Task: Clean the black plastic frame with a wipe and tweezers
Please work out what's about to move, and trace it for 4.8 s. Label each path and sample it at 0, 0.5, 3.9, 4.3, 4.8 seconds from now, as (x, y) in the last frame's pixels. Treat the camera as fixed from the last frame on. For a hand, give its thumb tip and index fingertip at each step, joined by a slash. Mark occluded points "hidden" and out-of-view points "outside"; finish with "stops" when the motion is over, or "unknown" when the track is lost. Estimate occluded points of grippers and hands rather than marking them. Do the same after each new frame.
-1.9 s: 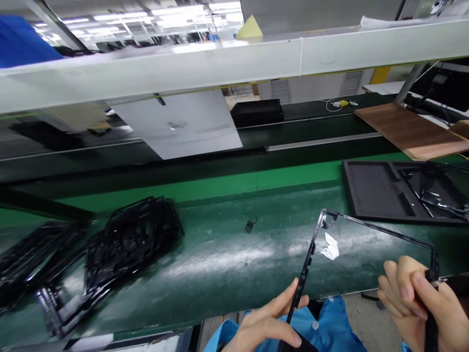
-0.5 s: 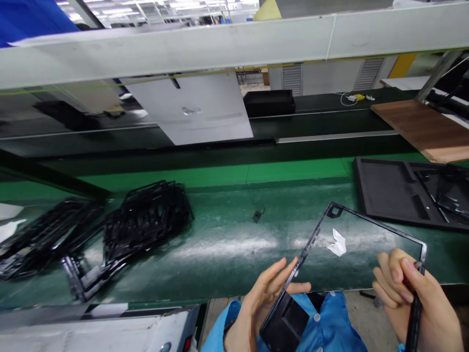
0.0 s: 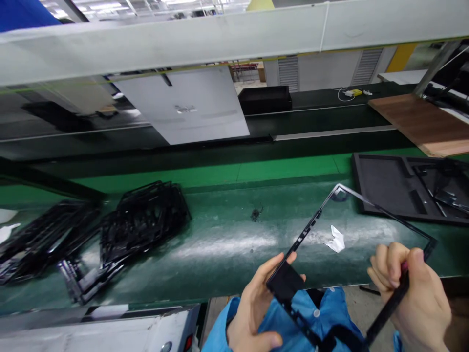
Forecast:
black plastic frame: (350, 271) (339, 283) (316, 241) (314, 226) (318, 229)
white wipe: (336, 240) (336, 240) (352, 257) (312, 242) (277, 236)
left hand: (279, 346)/(280, 259) (266, 222)/(265, 215) (287, 246)/(294, 244) (292, 238)/(291, 230) (273, 233)/(274, 234)
right hand: (416, 245)/(400, 285) (379, 247)/(375, 280) (350, 259)/(354, 258) (315, 241)/(322, 250) (313, 240)/(305, 240)

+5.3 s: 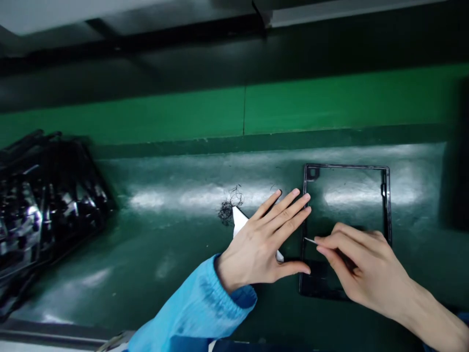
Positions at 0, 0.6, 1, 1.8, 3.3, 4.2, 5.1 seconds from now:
pink and grey tweezers: (315, 242) (310, 241) (310, 243) (311, 242) (341, 254) (345, 247) (344, 247)
right hand: (326, 246)/(317, 247) (328, 247)/(314, 246) (330, 248)/(313, 246) (329, 246)/(314, 245) (341, 230)/(320, 228) (327, 238)/(318, 245) (325, 241)/(317, 246)

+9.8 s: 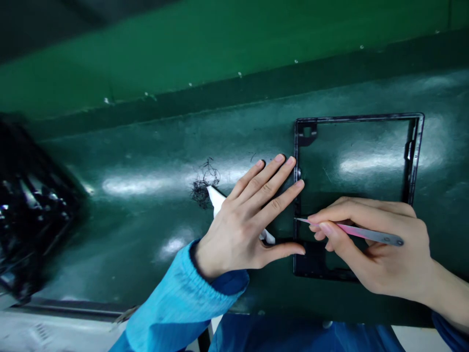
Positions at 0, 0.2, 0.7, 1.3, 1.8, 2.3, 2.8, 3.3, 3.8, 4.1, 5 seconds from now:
pink and grey tweezers: (350, 231) (350, 230) (350, 231) (350, 231) (350, 230) (351, 230) (354, 223) (312, 188) stops
right hand: (322, 226)/(311, 226) (323, 225)/(312, 226) (323, 225)/(312, 225) (323, 226)/(312, 227) (324, 226)/(309, 228) (323, 224)/(309, 227) (320, 226)/(319, 234) (280, 192)/(298, 206) (277, 199)/(295, 212) (275, 202)/(292, 211) (276, 198)/(295, 210)

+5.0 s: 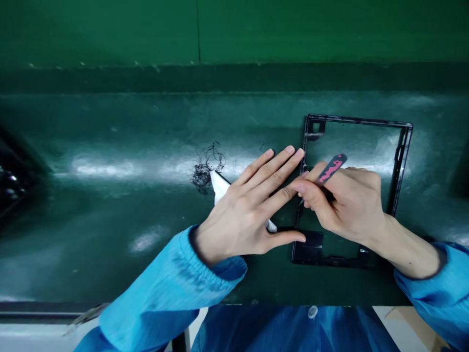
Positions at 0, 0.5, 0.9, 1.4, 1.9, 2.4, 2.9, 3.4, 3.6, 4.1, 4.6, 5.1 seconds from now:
pink and grey tweezers: (323, 178) (320, 177) (319, 177) (318, 176) (321, 173) (318, 175) (317, 175) (364, 150) (426, 164) (381, 210) (351, 235) (351, 234)
left hand: (311, 243)/(309, 177) (311, 244)/(314, 176) (311, 244)/(316, 173) (312, 244)/(317, 173) (311, 244)/(319, 172) (312, 244)/(315, 173) (312, 244)/(313, 173) (311, 244)/(312, 174) (312, 246)/(312, 171) (310, 239)/(313, 172) (296, 208)/(319, 174) (302, 214)/(319, 175)
right hand: (291, 184)/(302, 198) (291, 183)/(301, 197) (291, 185)/(298, 195) (291, 187)/(296, 195) (294, 183)/(300, 195) (292, 184)/(297, 194) (292, 186)/(295, 194) (342, 143)/(327, 177) (409, 150)/(372, 184) (352, 211)/(345, 218) (328, 238)/(322, 232) (327, 236)/(320, 232)

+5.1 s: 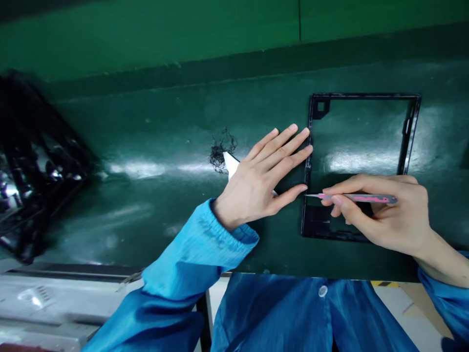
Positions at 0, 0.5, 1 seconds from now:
pink and grey tweezers: (352, 198) (342, 212) (336, 228)
right hand: (330, 203)/(322, 196) (325, 219)/(316, 218) (322, 238)/(312, 238)

